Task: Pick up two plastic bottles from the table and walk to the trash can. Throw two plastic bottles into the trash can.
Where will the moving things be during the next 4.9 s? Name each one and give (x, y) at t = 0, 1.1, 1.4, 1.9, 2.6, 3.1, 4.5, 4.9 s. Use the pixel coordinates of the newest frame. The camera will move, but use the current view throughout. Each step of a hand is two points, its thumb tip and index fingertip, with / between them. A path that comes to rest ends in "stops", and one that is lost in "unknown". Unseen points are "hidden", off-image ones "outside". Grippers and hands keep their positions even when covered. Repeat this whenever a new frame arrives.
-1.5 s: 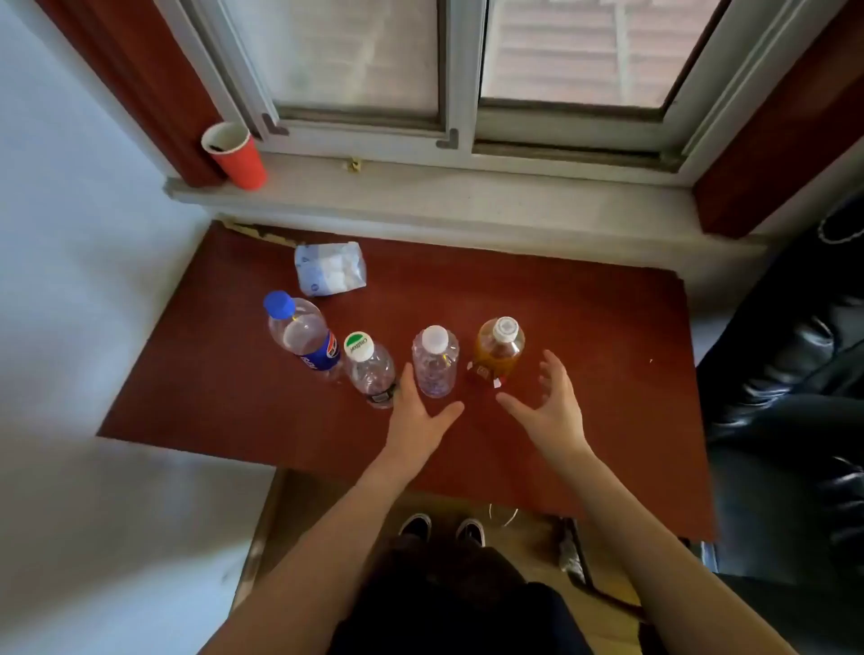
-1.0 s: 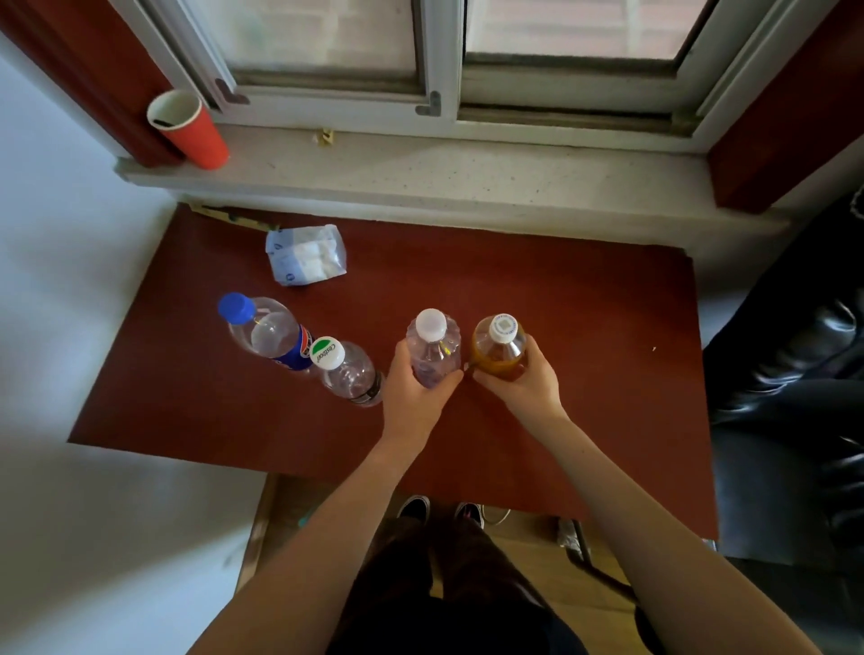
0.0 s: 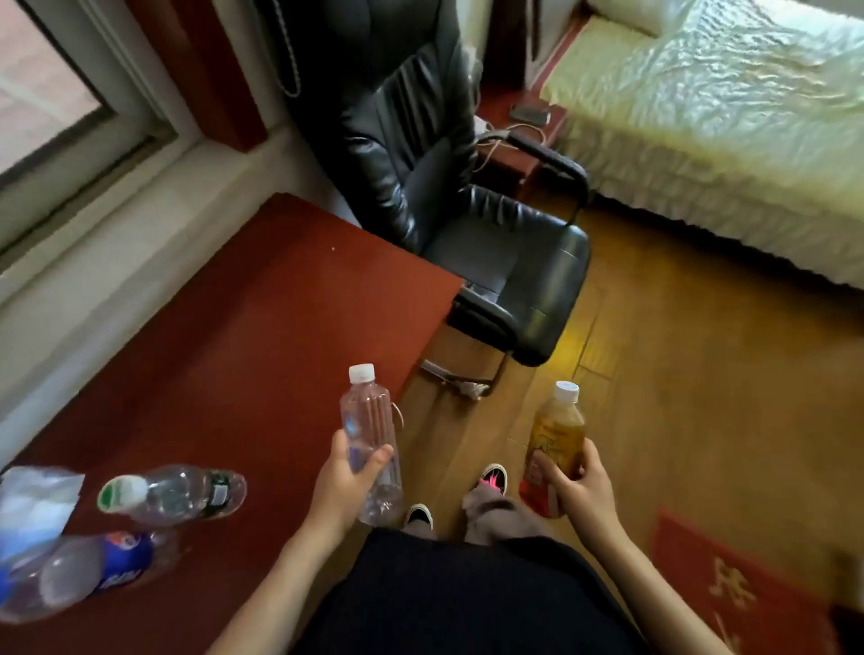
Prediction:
clear plastic bottle with white cap: (370, 444) (763, 332) outside outside outside outside outside outside
iced tea bottle with yellow and red label: (553, 448) outside outside outside outside outside outside outside
left hand: (389, 447)/(372, 436) (777, 347)/(755, 335) outside outside outside outside outside outside
right hand: (536, 459)/(553, 441) outside outside outside outside outside outside outside

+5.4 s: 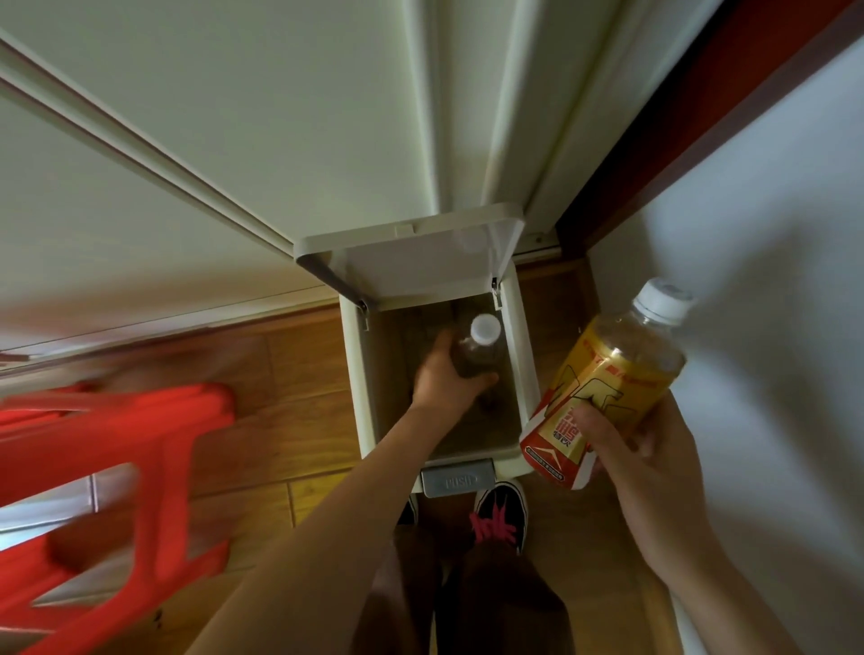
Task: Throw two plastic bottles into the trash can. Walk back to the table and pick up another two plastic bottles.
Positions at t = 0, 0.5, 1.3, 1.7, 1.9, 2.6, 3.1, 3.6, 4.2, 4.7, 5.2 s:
clear plastic bottle with white cap: (478, 354) (464, 371) (464, 371) (464, 371) (464, 371) (464, 371) (464, 371) (464, 371) hidden hidden hidden
iced tea bottle with yellow and red label: (603, 386) (539, 384) (417, 344) (417, 397) (417, 397) (417, 397) hidden hidden hidden hidden hidden
left hand: (494, 377)/(459, 328) (365, 378)/(342, 348) (365, 380)/(343, 340) (356, 390)/(345, 356) (249, 460)/(271, 405) unknown
right hand: (577, 418)/(597, 373) (491, 432)/(533, 365) (396, 371)/(431, 314) (444, 377)/(458, 338) (497, 438)/(505, 377) unknown

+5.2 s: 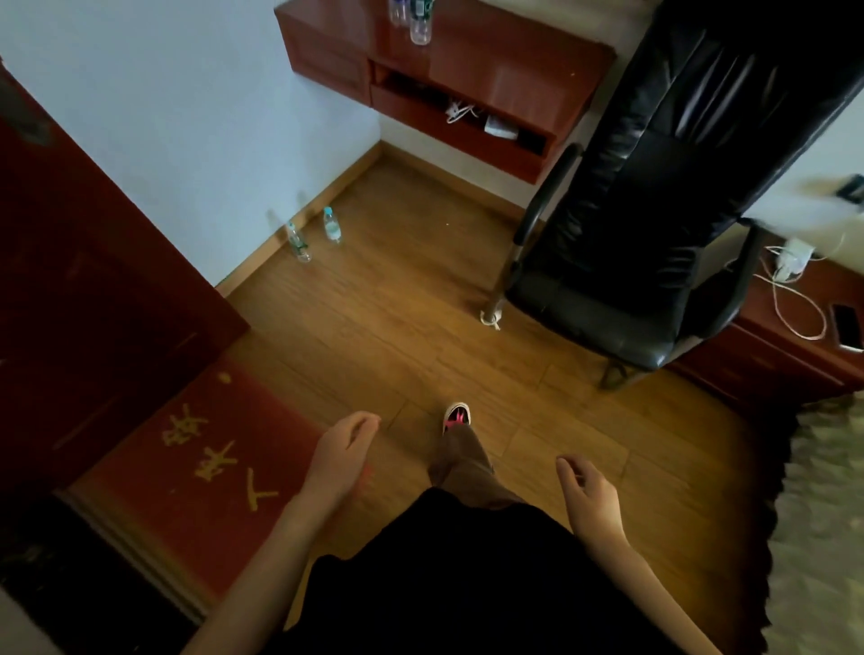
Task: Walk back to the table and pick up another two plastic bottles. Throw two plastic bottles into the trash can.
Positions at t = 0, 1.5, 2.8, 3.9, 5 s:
Pepsi bottle with blue cap: (398, 9) (398, 9) outside (468, 120) (572, 442)
green-label water bottle with white cap: (421, 20) (421, 20) (447, 10) (413, 203) (382, 520)
left hand: (373, 419)/(384, 423) (344, 46)/(352, 51) outside (455, 98)/(460, 115) (561, 421)/(563, 431)
right hand: (558, 460)/(550, 462) (438, 65)/(436, 74) outside (408, 169)/(406, 185) (401, 494)/(392, 501)

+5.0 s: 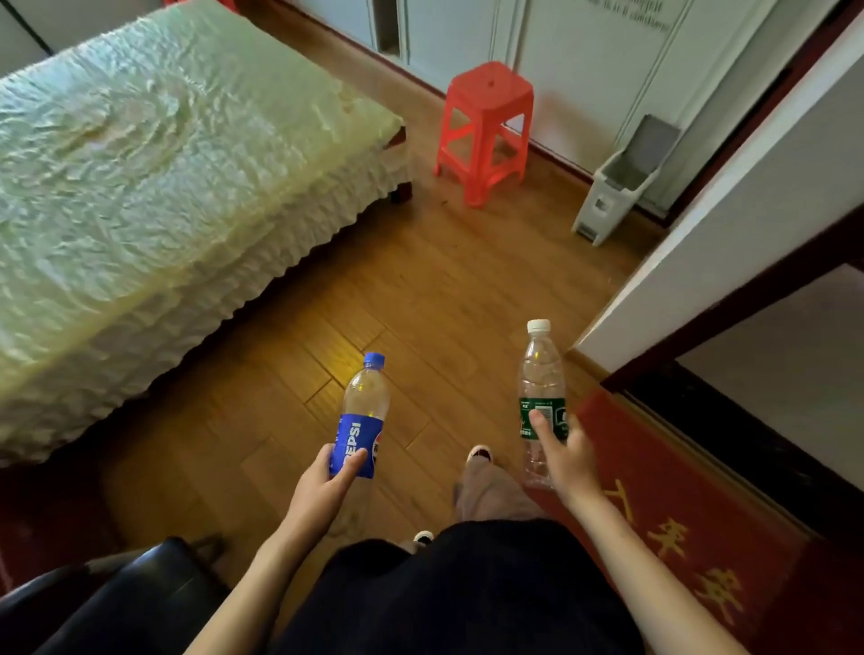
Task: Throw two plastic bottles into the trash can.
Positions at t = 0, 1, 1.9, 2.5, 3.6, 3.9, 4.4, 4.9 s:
Pepsi bottle with blue cap: (359, 432) (516, 125) (614, 39) (644, 84) (619, 201) stops
green-label water bottle with white cap: (541, 404) (615, 159) (712, 44) (712, 83) (678, 160) (665, 151) (629, 173) (623, 174)
left hand: (365, 451)/(358, 448) (526, 111)/(517, 120) (628, 18)/(622, 25) (661, 62)/(649, 69) (623, 183)/(626, 177) (618, 151)/(619, 147) (612, 159)/(613, 155) (612, 158)/(613, 155)
right hand: (532, 414)/(536, 414) (608, 159)/(609, 173) (705, 46)/(704, 59) (694, 85)/(708, 92) (661, 164)/(672, 166) (645, 154)/(659, 155) (615, 174)/(626, 178) (615, 175)/(630, 178)

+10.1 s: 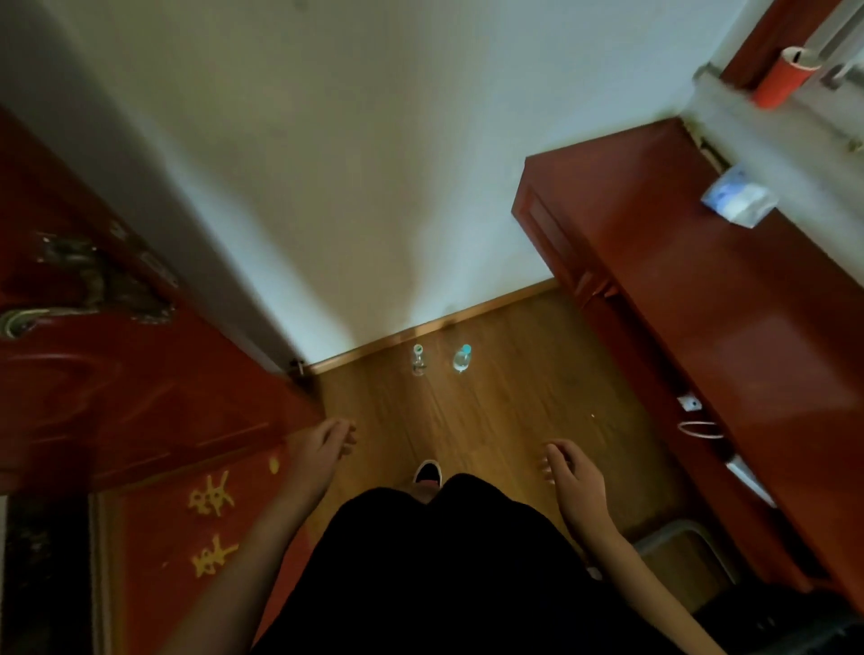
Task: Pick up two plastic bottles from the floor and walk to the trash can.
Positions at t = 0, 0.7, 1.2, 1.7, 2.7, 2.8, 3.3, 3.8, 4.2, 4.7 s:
green-label water bottle with white cap: (419, 361) (419, 361) (419, 361) (417, 356) (382, 268) (373, 285) (396, 515) outside outside outside
water bottle with teal cap: (462, 358) (462, 358) (462, 358) (462, 354) (493, 245) (500, 257) (486, 350) (393, 615) outside outside
left hand: (344, 425)/(360, 432) (433, 365)/(435, 366) (423, 382)/(403, 371) (428, 371)/(414, 357) (416, 296)/(381, 287) (412, 317)/(375, 298) (444, 501)/(391, 520) outside outside outside
right hand: (548, 446)/(536, 450) (514, 341)/(514, 335) (466, 373)/(477, 356) (456, 368)/(460, 354) (489, 292)/(496, 267) (491, 304)/(500, 272) (503, 389)/(486, 357) (445, 621)/(400, 610) outside outside

